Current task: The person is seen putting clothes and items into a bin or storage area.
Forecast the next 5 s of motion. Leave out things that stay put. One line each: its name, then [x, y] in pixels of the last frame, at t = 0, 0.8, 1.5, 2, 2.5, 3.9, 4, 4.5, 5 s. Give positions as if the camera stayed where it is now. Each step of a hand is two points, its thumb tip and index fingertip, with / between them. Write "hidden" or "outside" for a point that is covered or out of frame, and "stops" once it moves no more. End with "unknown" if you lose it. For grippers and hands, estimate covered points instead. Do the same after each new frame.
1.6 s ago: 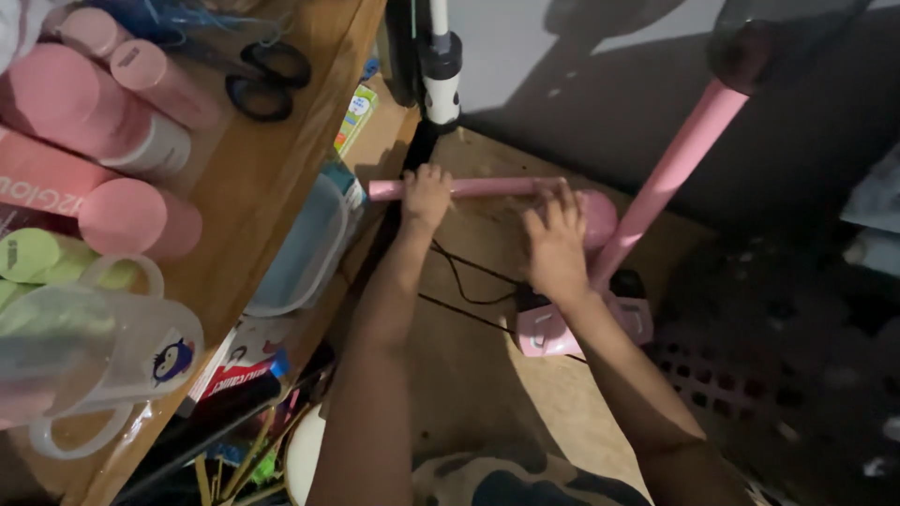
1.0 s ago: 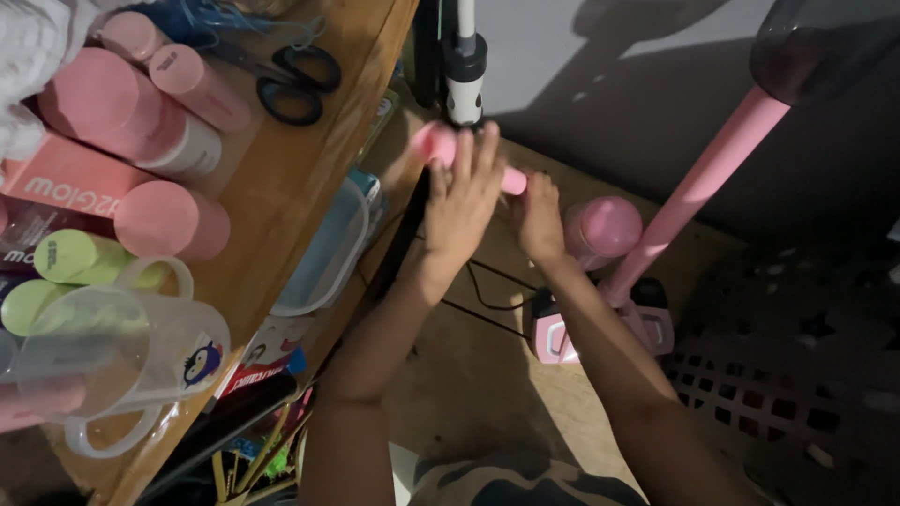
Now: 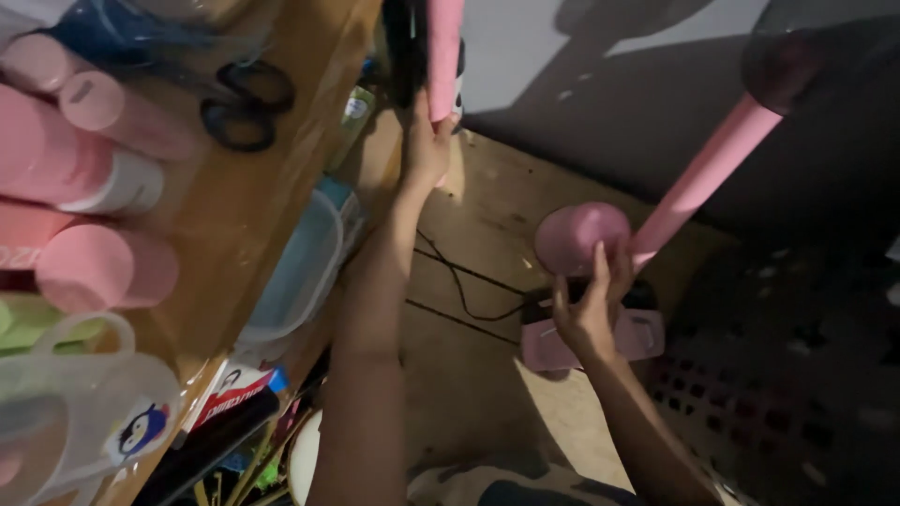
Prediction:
pink plastic tube: [443, 77] [473, 86] [448, 97] [459, 106] [455, 94] [441, 71] stops
pink bottle with domed lid: [582, 238] [572, 225] [555, 202] [544, 191] [523, 152] [528, 148] [529, 148] [531, 152] [511, 138]
left hand: [451, 114]/[426, 81] [475, 123]/[452, 91] [461, 145]/[442, 116] [467, 149]/[447, 120] [462, 138]/[441, 110] [463, 134]/[432, 106] [465, 142]/[422, 107] [537, 206]/[501, 163] [514, 174]/[475, 150]
right hand: [559, 279]/[601, 245] [543, 244]/[593, 216] [524, 227]/[589, 194] [517, 220]/[569, 169] [501, 181]/[523, 148] [505, 175]/[516, 159] [508, 176]/[520, 158] [511, 177]/[526, 162] [496, 157]/[513, 142]

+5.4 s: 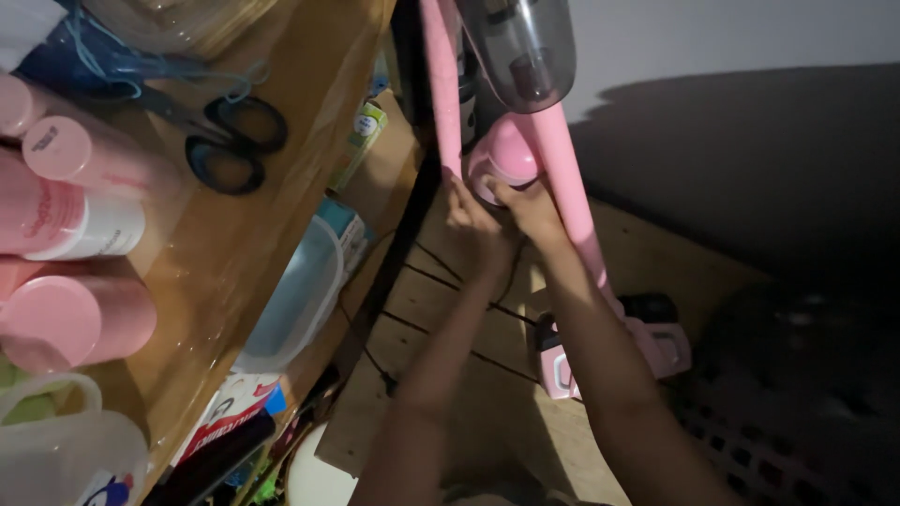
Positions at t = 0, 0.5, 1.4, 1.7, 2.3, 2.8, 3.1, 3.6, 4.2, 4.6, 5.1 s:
pink stick vacuum cleaner: [561, 169] [561, 169] [561, 169] [561, 169] [563, 193] [666, 145] [677, 108] [665, 100] [572, 89] [578, 102] [578, 102]
black power cord: [447, 267] [447, 267] [447, 267] [447, 267] [447, 267] [447, 267] [447, 267] [447, 267] [447, 267] [383, 359] [424, 393]
left hand: [506, 198]/[452, 173] [500, 214]/[461, 160] [500, 206]/[460, 168] [496, 220]/[462, 168] [508, 222]/[460, 170] [526, 220]/[465, 171] [509, 229]/[456, 188] [499, 254]/[457, 215] [422, 312]/[395, 280] [388, 349]/[356, 323] [420, 306]/[420, 278]
right hand: [487, 178]/[519, 151] [502, 224]/[544, 175] [491, 182]/[515, 154] [490, 187]/[527, 157] [555, 228]/[596, 193] [616, 180]/[670, 146] [618, 143]/[680, 108] [613, 134]/[668, 107] [572, 146]/[604, 109] [580, 194]/[620, 160] [497, 319]/[487, 286]

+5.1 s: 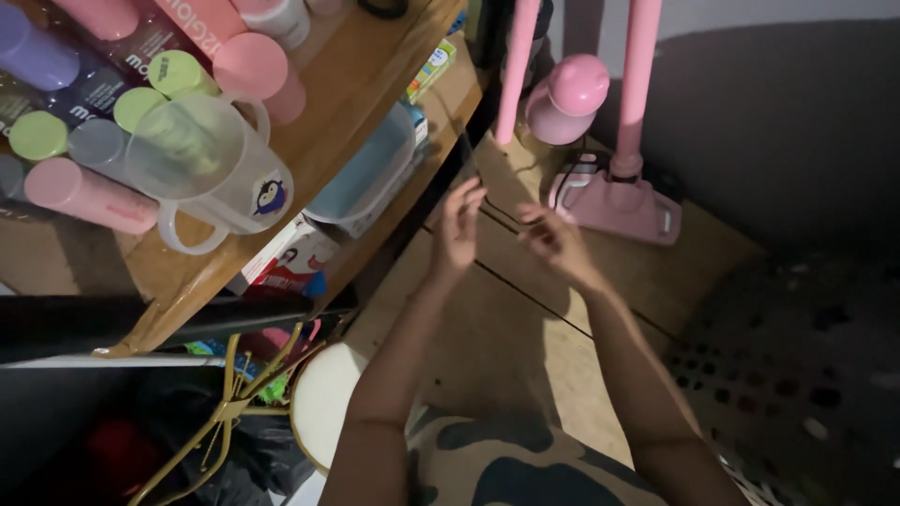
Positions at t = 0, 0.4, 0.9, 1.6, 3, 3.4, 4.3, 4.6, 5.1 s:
black power cord: [495, 211] [537, 188] [506, 164] [514, 182] stops
gray laundry basket with clothes: [795, 379] [795, 379] [795, 379] [795, 379] [895, 352] [849, 323] [778, 265] [784, 254] [817, 251]
left hand: [471, 202]/[472, 182] [547, 168]/[552, 143] [552, 146]/[550, 121] [509, 230]/[507, 202] outside/[750, 409] [753, 447]/[729, 367] [733, 459]/[681, 378] [714, 438]/[672, 366] [673, 307]/[667, 254]
right hand: [530, 237]/[527, 205] [523, 226]/[528, 205] [600, 178]/[598, 173] [591, 248]/[594, 229] outside outside outside outside outside

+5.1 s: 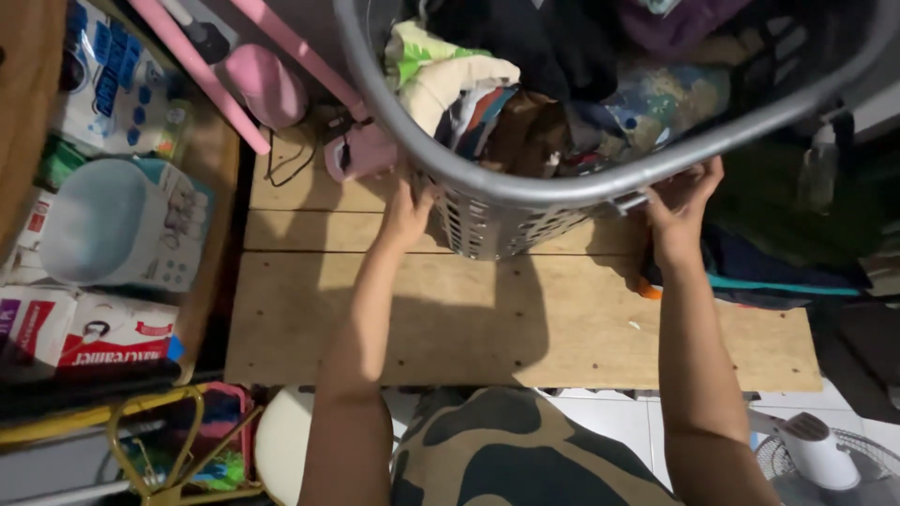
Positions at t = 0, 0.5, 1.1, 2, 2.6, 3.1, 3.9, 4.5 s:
gray laundry basket with clothes: [570, 91] [570, 90] [529, 104] [472, 116] [472, 116] [472, 116] hidden hidden
left hand: [435, 187]/[406, 152] [390, 147]/[391, 113] [387, 147]/[392, 138] [561, 430]/[568, 393] outside outside outside outside
right hand: [640, 190]/[707, 151] [586, 194]/[669, 162] [580, 212]/[660, 189] outside outside outside outside outside

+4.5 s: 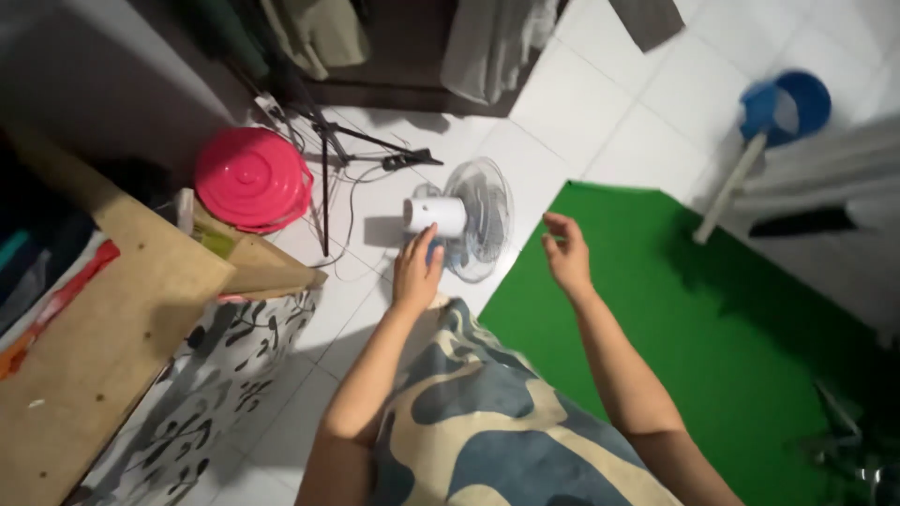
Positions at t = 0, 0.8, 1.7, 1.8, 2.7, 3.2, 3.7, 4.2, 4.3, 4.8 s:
white fan with blue base: [453, 219] [453, 219] [453, 224] [452, 224] [428, 217] [381, 192] [378, 198] [372, 192] stops
left hand: [443, 255]/[437, 232] [418, 256]/[394, 243] [519, 278]/[479, 261] [519, 277]/[476, 263] [459, 264]/[421, 244] [385, 245]/[357, 217] [373, 257]/[350, 236] [409, 259]/[373, 249] [417, 259]/[382, 249] [457, 237]/[423, 223]
right hand: [548, 238]/[552, 219] [484, 220]/[469, 203] [511, 216]/[482, 219] [513, 225]/[483, 223] [464, 213]/[431, 205] [407, 198]/[376, 181] [402, 218]/[369, 196] [416, 226]/[393, 206] [428, 225]/[405, 206] [494, 203]/[478, 179]

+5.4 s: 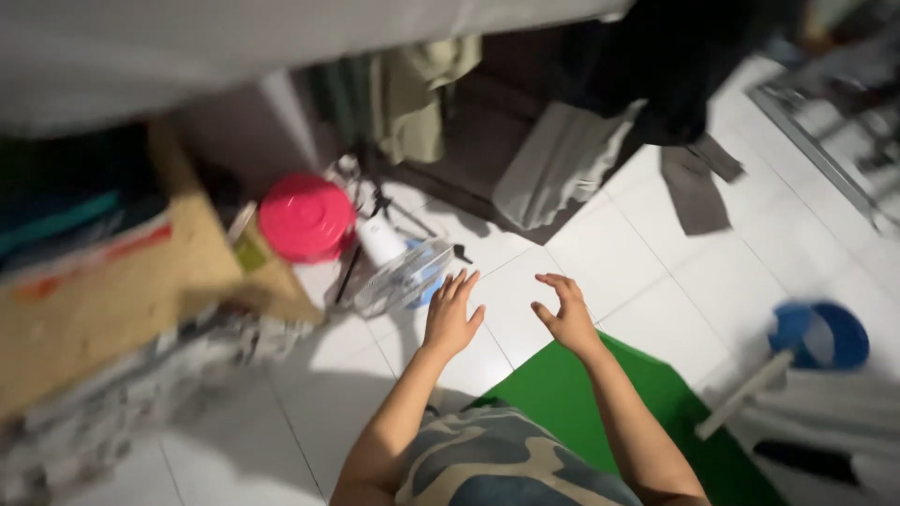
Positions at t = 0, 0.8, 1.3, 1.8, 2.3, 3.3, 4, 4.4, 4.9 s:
gray-brown pants: [689, 176] [689, 176] [689, 176] [689, 176] [689, 176] [689, 176] [689, 176] [669, 179] [688, 154]
left hand: [484, 308]/[476, 272] [564, 331]/[585, 301] [704, 310]/[727, 284] [782, 266]/[798, 244] [856, 192]/[877, 174] [858, 157]/[861, 143] [709, 194]/[713, 182] [680, 208]/[682, 196] [692, 204]/[691, 182]
right hand: [536, 307]/[540, 278] [623, 383]/[649, 369] [750, 364]/[774, 351] [843, 316]/[864, 303] outside outside [724, 226]/[724, 229] [693, 236]/[698, 254] [724, 189]/[715, 194]

